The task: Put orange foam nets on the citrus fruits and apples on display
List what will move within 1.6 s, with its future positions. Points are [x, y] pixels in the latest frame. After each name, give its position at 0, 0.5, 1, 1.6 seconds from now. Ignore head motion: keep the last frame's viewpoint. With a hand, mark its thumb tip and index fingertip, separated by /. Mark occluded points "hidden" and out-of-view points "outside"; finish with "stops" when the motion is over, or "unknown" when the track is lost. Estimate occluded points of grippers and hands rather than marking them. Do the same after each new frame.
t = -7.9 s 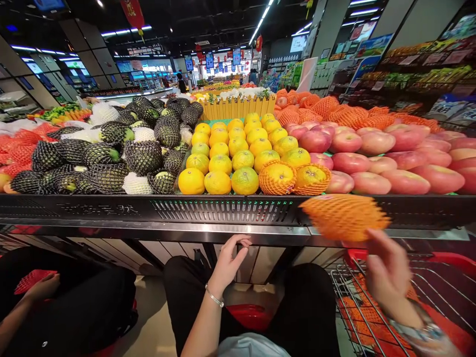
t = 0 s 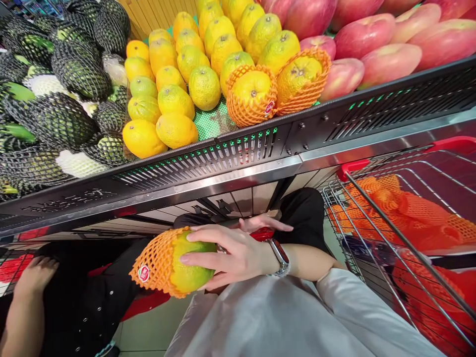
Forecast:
orange foam net: [158, 264] [156, 261] [201, 220] [219, 207]
green-yellow citrus fruit: [190, 262] [187, 261] [221, 221] [230, 206]
right hand: [199, 293]/[185, 260] [198, 290]/[186, 262] [223, 246]/[235, 205] [242, 214]/[241, 192]

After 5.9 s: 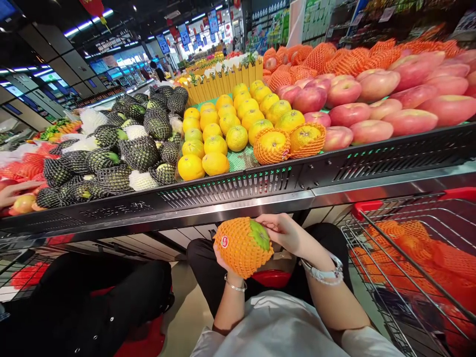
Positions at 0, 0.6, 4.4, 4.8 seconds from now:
orange foam net: [239, 248] [232, 238] [240, 156] [240, 156]
green-yellow citrus fruit: [248, 243] [239, 229] [240, 153] [240, 153]
right hand: [255, 229]/[250, 232] [254, 246]/[245, 204] unknown

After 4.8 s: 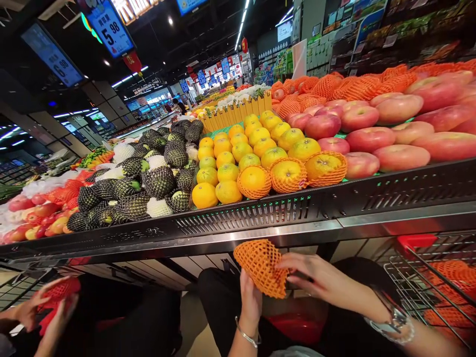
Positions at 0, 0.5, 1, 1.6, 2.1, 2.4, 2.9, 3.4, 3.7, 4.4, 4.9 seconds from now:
orange foam net: [262, 266] [264, 266] [261, 271] [273, 280] [246, 281] [225, 274] [210, 283] [216, 270] [237, 267] [244, 272] [235, 269]
yellow citrus fruit: [205, 195] [205, 195] [205, 195] [205, 195] [205, 195] [205, 195] [201, 196] [222, 219] [240, 229] [254, 252] [236, 257]
left hand: [251, 273]/[254, 256] [260, 272]/[256, 279] [251, 268]/[248, 273] [251, 280]/[259, 287] [253, 286]/[240, 273] [231, 278]/[214, 268] [195, 286]/[202, 273] [214, 271]/[209, 260] [249, 281]/[237, 262] [262, 277]/[237, 252] [245, 269]/[227, 252]
right hand: [291, 275]/[275, 263] [282, 265]/[280, 270] [266, 278]/[266, 283] [272, 295]/[261, 287] [258, 281]/[247, 267] [243, 240]/[233, 237] [196, 207]/[199, 188] [220, 238]/[223, 203] [239, 243]/[247, 213] [266, 274]/[249, 235] [250, 273]/[247, 257]

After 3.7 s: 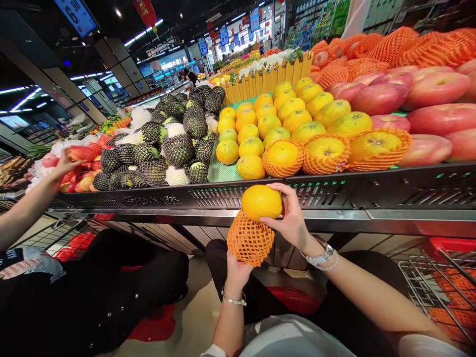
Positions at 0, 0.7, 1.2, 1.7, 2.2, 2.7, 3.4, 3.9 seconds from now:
orange foam net: [250, 239] [257, 244] [249, 240] [258, 242] [275, 229] [276, 243] [272, 241] [236, 240]
yellow citrus fruit: [261, 203] [274, 227] [252, 230] [259, 233] [275, 226] [279, 245] [274, 242] [236, 238]
left hand: [262, 252]/[250, 235] [276, 251]/[252, 226] [260, 241]/[241, 224] [268, 250]/[245, 230] [270, 246]/[268, 244] [287, 271]/[262, 230] [285, 257]/[256, 228] [254, 252]/[216, 230]
right hand: [258, 217]/[271, 189] [286, 248]/[271, 211] [267, 245]/[265, 231] [277, 225]/[282, 231] [300, 213]/[290, 216] [293, 226]/[279, 228] unknown

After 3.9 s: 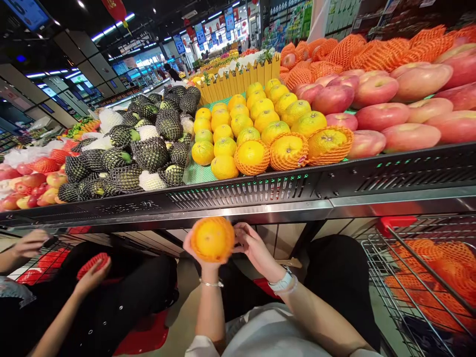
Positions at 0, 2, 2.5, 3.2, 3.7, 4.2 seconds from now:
orange foam net: [212, 241] [197, 168] stops
yellow citrus fruit: [212, 239] [195, 165] stops
orange foam net: hidden hidden outside [278, 244] [269, 245] [261, 235]
left hand: [229, 251]/[191, 233] [152, 256]/[160, 253] [156, 250]/[162, 253] [275, 242]/[262, 230] [261, 231]/[259, 230] [242, 225]/[247, 226]

